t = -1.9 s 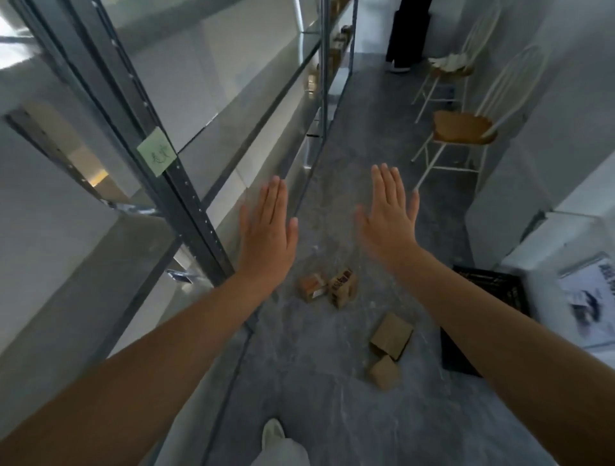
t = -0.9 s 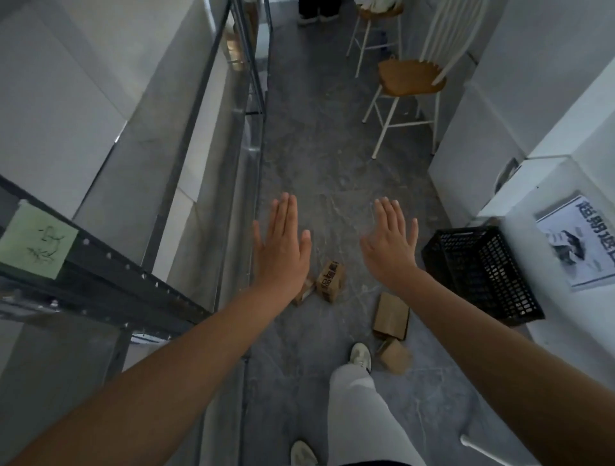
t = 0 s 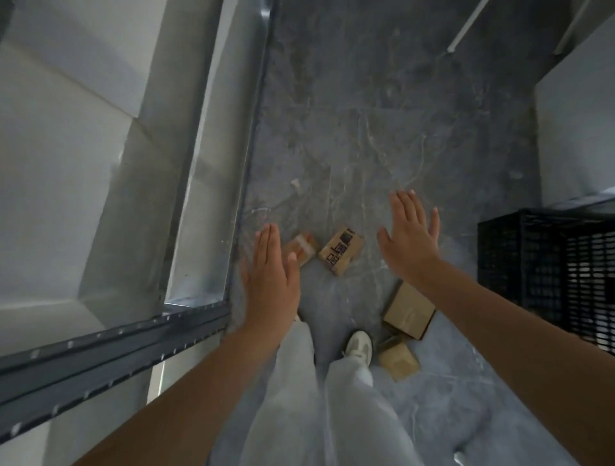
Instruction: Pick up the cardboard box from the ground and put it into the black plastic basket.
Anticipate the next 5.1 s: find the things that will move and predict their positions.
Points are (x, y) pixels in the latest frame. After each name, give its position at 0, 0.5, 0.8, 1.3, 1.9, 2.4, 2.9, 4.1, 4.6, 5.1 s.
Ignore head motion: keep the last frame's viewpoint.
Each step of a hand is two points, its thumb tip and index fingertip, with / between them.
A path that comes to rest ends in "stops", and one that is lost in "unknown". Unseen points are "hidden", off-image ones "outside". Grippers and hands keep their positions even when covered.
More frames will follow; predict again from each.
cardboard box with black printed characters and torn label: (341, 251) (341, 251) (344, 259) (364, 196) hidden hidden hidden hidden hidden hidden
left hand: (288, 253)/(272, 223) (307, 259)/(304, 263) (320, 260)/(328, 262) (321, 204)/(333, 195) unknown
right hand: (384, 224)/(397, 189) (350, 231)/(358, 221) (354, 236)/(354, 243) (406, 174)/(400, 184) unknown

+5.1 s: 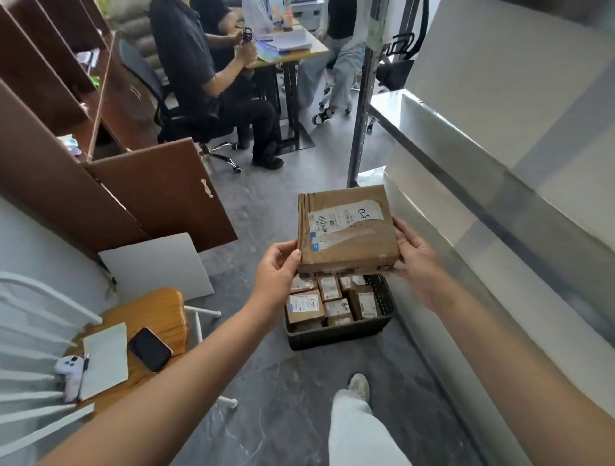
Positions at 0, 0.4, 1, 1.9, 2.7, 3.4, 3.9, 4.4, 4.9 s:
cardboard box with black printed characters and torn label: (346, 232) (364, 183) (353, 241) (333, 277) (342, 233) hidden hidden hidden hidden
left hand: (297, 251)/(301, 245) (322, 218)/(323, 213) (329, 264)/(327, 259) (330, 294)/(323, 283) (327, 195)/(321, 178) outside outside outside unknown
right hand: (396, 230)/(388, 213) (391, 193)/(382, 177) (375, 239)/(370, 231) (346, 284)/(349, 276) (349, 192)/(352, 174) outside outside outside unknown

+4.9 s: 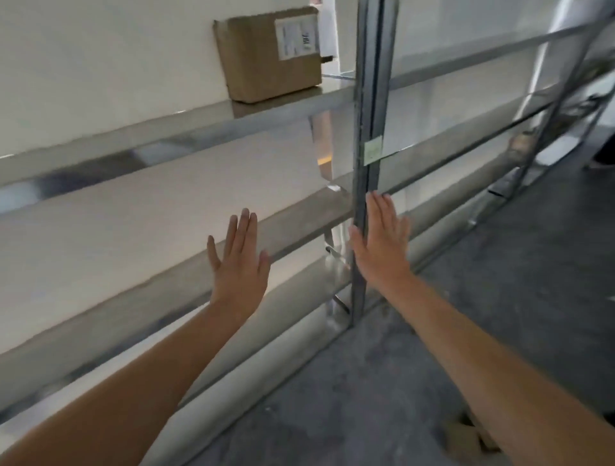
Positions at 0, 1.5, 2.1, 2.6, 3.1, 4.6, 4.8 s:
small cardboard box with red print and barcode label: hidden (432, 322) (432, 322) (432, 322) (433, 322) (399, 175) (328, 212)
left hand: (261, 250)/(251, 217) (430, 216)/(434, 199) (455, 216)/(454, 204) (419, 293)/(414, 288) (419, 327)/(423, 323) (377, 169)/(376, 163) (306, 215)/(298, 211)
right hand: (354, 226)/(370, 193) (519, 227)/(548, 217) (515, 239)/(529, 232) (464, 303)/(470, 301) (446, 328)/(442, 322) (420, 151)/(414, 162) (344, 184)/(340, 192)

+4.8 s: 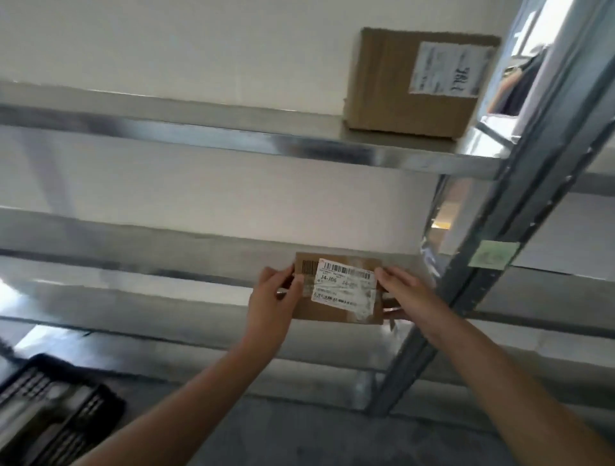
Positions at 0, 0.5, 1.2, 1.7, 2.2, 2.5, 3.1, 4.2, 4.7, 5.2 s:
small cardboard box with red print and barcode label: (337, 288) (84, 302) outside outside outside outside outside outside hidden hidden
left hand: (298, 276)/(299, 264) outside/(7, 308) outside outside outside outside outside outside outside outside
right hand: (376, 271)/(370, 275) (116, 262)/(107, 269) outside outside outside outside outside (2, 420)/outside outside outside

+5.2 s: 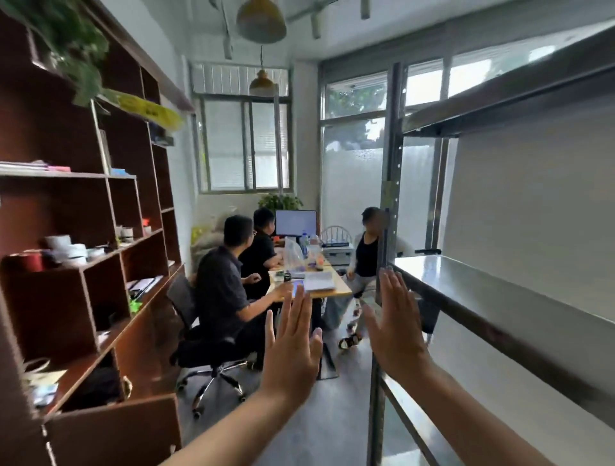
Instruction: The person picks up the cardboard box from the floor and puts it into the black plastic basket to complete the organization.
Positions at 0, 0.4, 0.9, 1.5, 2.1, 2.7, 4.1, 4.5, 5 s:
left hand: (315, 329)/(305, 290) (314, 334)/(315, 289) outside/(464, 380) unknown
right hand: (365, 305)/(383, 269) (368, 338)/(391, 296) outside unknown

